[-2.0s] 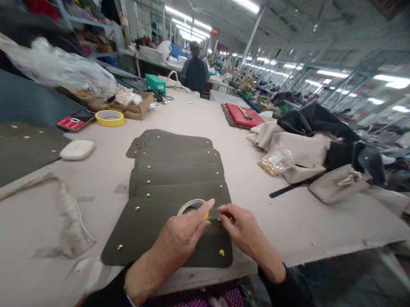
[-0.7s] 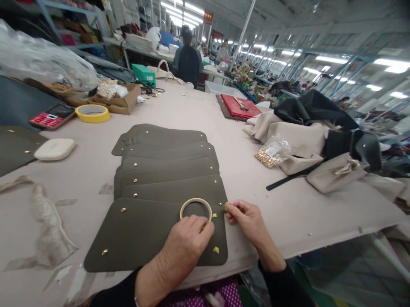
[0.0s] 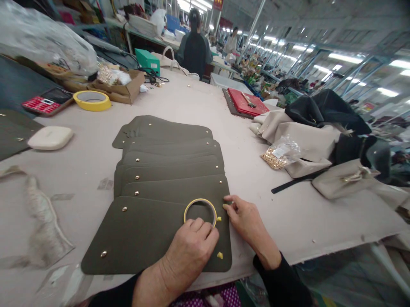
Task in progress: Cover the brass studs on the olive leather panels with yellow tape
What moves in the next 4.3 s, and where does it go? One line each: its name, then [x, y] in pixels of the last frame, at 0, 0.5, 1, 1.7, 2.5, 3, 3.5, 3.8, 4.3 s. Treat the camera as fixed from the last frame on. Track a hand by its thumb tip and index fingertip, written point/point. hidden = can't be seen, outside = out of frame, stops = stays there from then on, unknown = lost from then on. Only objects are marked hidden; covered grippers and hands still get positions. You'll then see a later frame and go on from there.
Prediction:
thin yellow tape roll: [200, 214] [199, 214] [194, 211] [195, 217] [200, 201] [200, 201] [199, 201] [199, 201] [196, 206]
olive leather panel with brass studs: [160, 233] [160, 233] [160, 233] [160, 233] [157, 242] stops
left hand: [214, 235]/[212, 240] [213, 236]/[212, 240] [206, 230]/[214, 228] [208, 232]/[214, 220] [211, 220]/[211, 223] [210, 221]/[210, 224] [209, 220]/[209, 223] [209, 217]/[210, 221] [210, 219]/[215, 197]
right hand: [228, 205]/[225, 199] [228, 209]/[224, 213] [229, 209]/[226, 217] [219, 231]/[212, 235] [224, 190]/[222, 193] [223, 189]/[222, 183] [222, 193]/[220, 198] [223, 187]/[219, 192] [224, 216]/[216, 208]

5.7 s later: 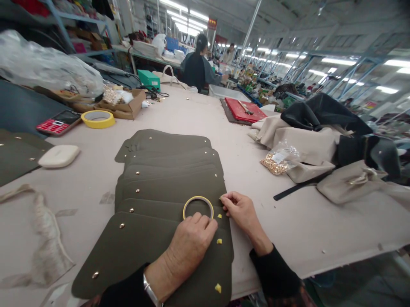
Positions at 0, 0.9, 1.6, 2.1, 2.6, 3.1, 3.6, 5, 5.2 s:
thin yellow tape roll: [198, 210] [197, 210] [187, 214] [190, 216] [190, 203] [197, 205] [190, 202] hidden [182, 204]
left hand: [209, 229]/[210, 232] [207, 228]/[208, 232] [202, 225]/[209, 205] [203, 229]/[208, 211] [206, 216]/[206, 222] [209, 221]/[213, 222] [201, 217]/[203, 221] unknown
right hand: [223, 198]/[221, 201] [223, 201]/[220, 204] [224, 211]/[218, 212] [212, 227]/[206, 232] [219, 216]/[214, 217] [219, 195]/[218, 198] [219, 189]/[219, 194] [223, 201]/[218, 204] [221, 209]/[215, 210]

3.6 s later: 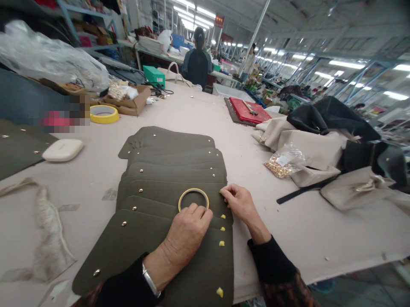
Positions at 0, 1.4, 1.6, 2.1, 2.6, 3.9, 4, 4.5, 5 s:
thin yellow tape roll: [193, 202] hidden [187, 205] [185, 213] [184, 201] [190, 197] [190, 197] [191, 197] [192, 200]
right hand: [223, 190]/[222, 196] [226, 202]/[222, 206] [225, 211]/[219, 211] [209, 224]/[201, 226] [212, 213]/[206, 213] [220, 182]/[221, 180] [220, 185]/[216, 187] [217, 184]/[214, 189] [216, 187]/[213, 188]

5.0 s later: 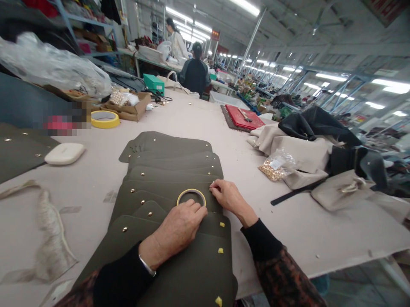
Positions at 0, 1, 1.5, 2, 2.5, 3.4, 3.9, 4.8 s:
thin yellow tape roll: [191, 201] [191, 205] [190, 204] [188, 202] [189, 201] [186, 198] [181, 199] [188, 204]
left hand: [200, 218]/[201, 222] [201, 217]/[208, 200] [201, 215]/[202, 221] [202, 216]/[202, 220] [200, 217]/[201, 220] [196, 214]/[197, 216] [194, 215]/[192, 219] [199, 217]/[195, 220]
right hand: [213, 189]/[210, 191] [211, 216]/[205, 217] [215, 218]/[208, 219] [219, 210]/[220, 213] [217, 213]/[214, 214] [218, 213]/[215, 218] [237, 296]/[233, 281] [233, 228]/[229, 227]

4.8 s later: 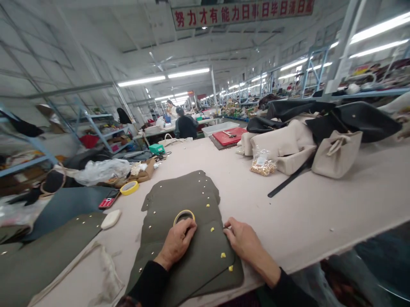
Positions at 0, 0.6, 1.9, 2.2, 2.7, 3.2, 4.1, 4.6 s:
thin yellow tape roll: [184, 220] [192, 224] [177, 217] [176, 216] [175, 216] [174, 220] [180, 217] [186, 211]
left hand: [195, 227]/[195, 231] [196, 237]/[200, 242] [185, 223]/[191, 224] [185, 223]/[190, 221] [184, 221]/[188, 217] [182, 225]/[182, 208] [190, 222]/[194, 230] [195, 215]/[198, 218]
right hand: [228, 229]/[226, 229] [227, 231]/[219, 229] [216, 212]/[216, 207] [215, 215]/[214, 211] [206, 211]/[200, 208] [191, 223]/[184, 221] [201, 220]/[200, 224] [208, 205]/[213, 209]

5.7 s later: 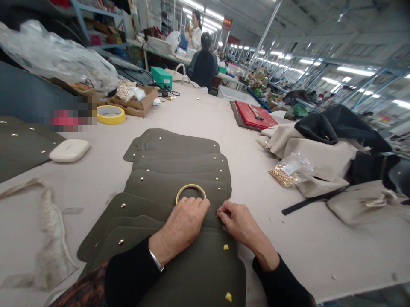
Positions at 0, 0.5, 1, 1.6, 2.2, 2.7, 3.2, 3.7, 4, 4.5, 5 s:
thin yellow tape roll: [191, 197] [192, 198] [200, 194] [194, 204] [195, 203] [201, 199] [197, 201] [197, 201] [195, 202] [190, 201] [199, 203]
left hand: [202, 211]/[204, 214] [205, 211]/[206, 213] [208, 208]/[210, 204] [205, 217]/[215, 195] [205, 218]/[214, 208] [216, 222]/[217, 229] [209, 220]/[209, 222] [208, 221]/[208, 223] [206, 220]/[207, 222] [204, 212]/[204, 216] [211, 214]/[219, 194]
right hand: [222, 213]/[218, 215] [222, 219]/[220, 222] [223, 216]/[221, 221] [216, 223]/[210, 218] [218, 220]/[213, 224] [222, 211]/[221, 215] [225, 199]/[223, 205] [226, 197]/[229, 190] [226, 205]/[220, 205] [225, 203]/[222, 208] [222, 215]/[216, 208]

